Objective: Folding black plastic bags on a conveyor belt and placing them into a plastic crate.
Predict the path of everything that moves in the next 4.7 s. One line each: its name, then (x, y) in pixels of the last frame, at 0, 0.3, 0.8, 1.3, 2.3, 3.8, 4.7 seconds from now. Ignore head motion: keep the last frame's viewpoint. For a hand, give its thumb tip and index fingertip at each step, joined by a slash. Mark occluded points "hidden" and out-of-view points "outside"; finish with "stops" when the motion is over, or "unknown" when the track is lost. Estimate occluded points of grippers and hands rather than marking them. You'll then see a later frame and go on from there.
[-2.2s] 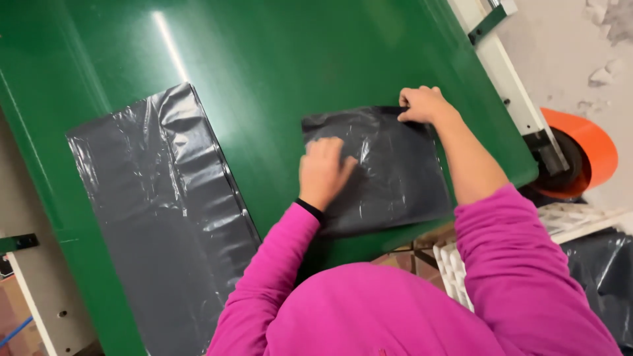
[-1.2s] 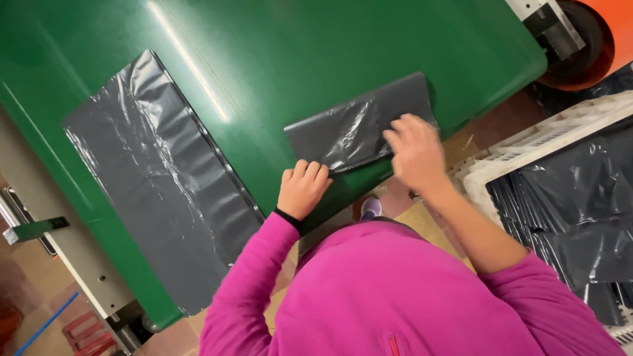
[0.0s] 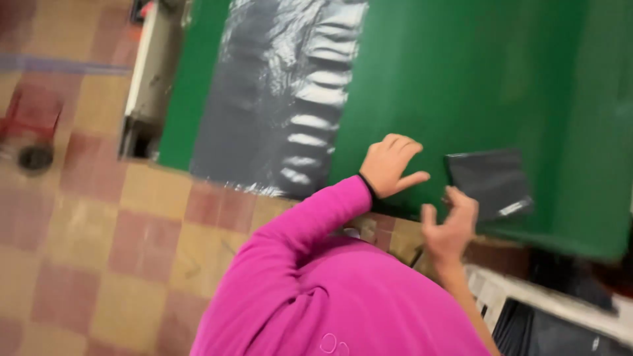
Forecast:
black plastic bag: (282, 84) (253, 95) (247, 108) (300, 71) (279, 78) (369, 145) (491, 197)
left hand: (426, 174)/(418, 146) (266, 205)/(242, 162) (206, 208)/(209, 197) outside (205, 34)/(241, 46) (355, 124)/(354, 116) (483, 163)/(475, 149)
right hand: (428, 204)/(450, 188) (289, 215)/(269, 185) (288, 208)/(278, 201) (356, 24)/(358, 16) (312, 106)/(307, 97) (368, 165)/(392, 161) (489, 214)/(527, 219)

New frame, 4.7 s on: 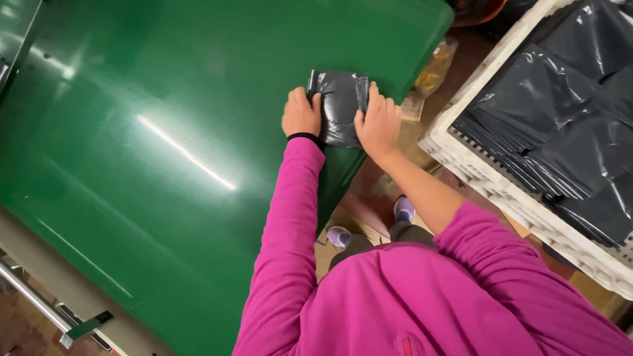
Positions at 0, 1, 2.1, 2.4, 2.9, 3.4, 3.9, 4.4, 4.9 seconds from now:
black plastic bag: (339, 107) outside outside hidden hidden hidden hidden hidden hidden
black plastic bag: hidden hidden (127, 34) (127, 34) (127, 34) (235, 140) (262, 116) (256, 111) (249, 106)
left hand: (320, 94)/(306, 96) (499, 166)/(503, 146) (396, 195)/(386, 181) (319, 232)/(305, 224) (317, 224)/(289, 186) (332, 199)/(333, 182) (211, 127)/(212, 121) (223, 126)/(212, 124) (262, 123)/(246, 111)
right hand: (360, 110)/(375, 80) outside (438, 180)/(436, 171) (368, 181)/(364, 172) (378, 168)/(378, 159) (394, 176)/(390, 160) (311, 73)/(315, 71) (293, 61)/(291, 39) (271, 66)/(266, 54)

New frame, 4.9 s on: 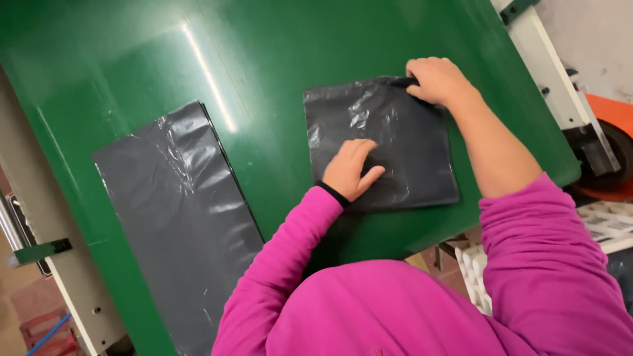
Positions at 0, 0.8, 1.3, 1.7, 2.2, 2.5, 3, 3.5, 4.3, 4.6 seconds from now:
black plastic bag: (381, 143) (391, 190) (384, 191) (403, 198) (403, 188) (413, 186) stops
black plastic bag: (183, 227) (183, 227) (183, 227) (183, 227) (183, 227) (183, 227) (210, 238) (228, 248) (250, 207) (246, 211)
left hand: (377, 166)/(369, 142) (365, 182)/(355, 151) (344, 234)/(340, 196) (375, 230)/(370, 225) (380, 177)/(366, 173) (360, 212)/(342, 201) outside/(229, 344) outside (160, 196)/(156, 192) (186, 230)/(171, 219)
right hand: (410, 98)/(414, 82) (387, 200)/(391, 173) (410, 178)/(435, 142) (386, 253)/(377, 240) (424, 204)/(412, 197) (415, 244)/(427, 227) outside/(245, 352) (281, 332)/(267, 330) (235, 169)/(230, 149) (247, 171)/(244, 158)

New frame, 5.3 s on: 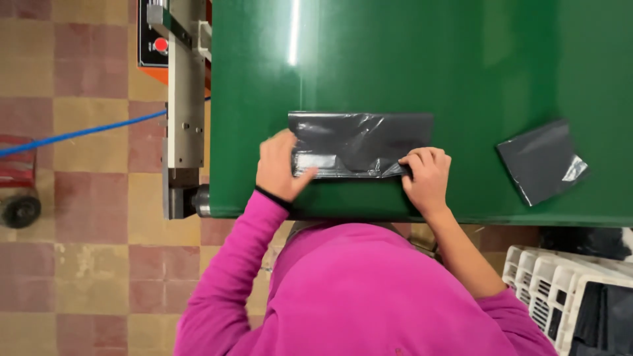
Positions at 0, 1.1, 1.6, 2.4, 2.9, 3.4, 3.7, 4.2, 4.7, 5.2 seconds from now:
black plastic bag: (361, 145) (412, 174) (524, 166) (554, 172) outside outside outside hidden hidden hidden
black plastic bag: hidden hidden hidden hidden hidden hidden hidden outside (545, 190) (573, 202)
left hand: (313, 166)/(294, 136) (426, 164)/(423, 153) (546, 151)/(536, 138) outside outside (600, 345)/(616, 337) (580, 327)/(592, 316) (502, 300)/(520, 271) (497, 269)/(520, 270) (539, 236)/(547, 227)
right hand: (408, 172)/(403, 164) (435, 198)/(428, 192) (592, 187)/(627, 189) outside outside outside outside (582, 342)/(576, 331) (494, 283)/(511, 268) (577, 265)/(604, 259)

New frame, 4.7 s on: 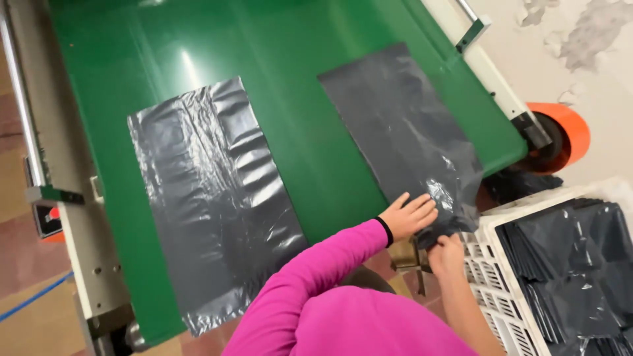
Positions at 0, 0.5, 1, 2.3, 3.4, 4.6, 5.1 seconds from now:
black plastic bag: (408, 138) (398, 134) (383, 133) (394, 154) (409, 163) (435, 153) (435, 153)
black plastic bag: (213, 203) (213, 203) (213, 203) (213, 203) (213, 203) (251, 200) (267, 209)
left hand: (420, 220)/(434, 211) (407, 172)/(410, 162) (334, 113)/(326, 111) (311, 142)/(337, 144) (397, 145)/(388, 151) (297, 311)/(275, 286) (273, 342)/(269, 324)
right hand: (437, 237)/(443, 217) (476, 185)/(493, 171) (420, 114)/(427, 108) (449, 154)/(444, 148) (434, 170)/(424, 166) (346, 283)/(317, 273) (345, 282)/(332, 281)

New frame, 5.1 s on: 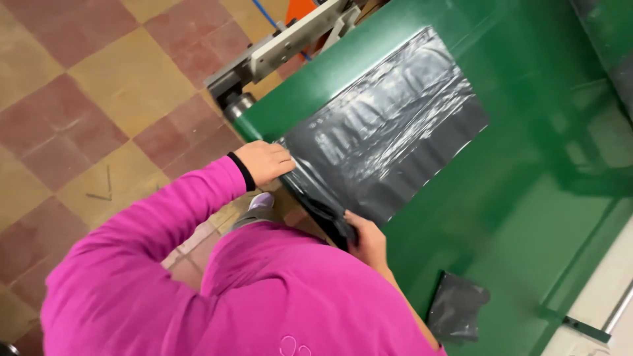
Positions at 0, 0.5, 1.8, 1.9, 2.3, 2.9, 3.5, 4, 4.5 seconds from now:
black plastic bag: (381, 133) (408, 125) (405, 112) (411, 113) (403, 116) (404, 140) (461, 216) (478, 264) (473, 269)
left hand: (274, 174)/(290, 165) (425, 40)/(423, 33) (392, 63)/(387, 35) (378, 86)/(392, 48) (363, 102)/(361, 101) (413, 108)/(402, 105) (481, 187)/(486, 177) (495, 246)/(497, 234) (520, 296)/(531, 289)
right hand: (349, 231)/(349, 217) (486, 124)/(492, 122) (421, 145)/(424, 139) (420, 150)/(423, 144) (395, 143)/(404, 118) (402, 160)/(399, 161) (465, 230)/(480, 243) (497, 285)/(526, 304) (513, 325)/outside

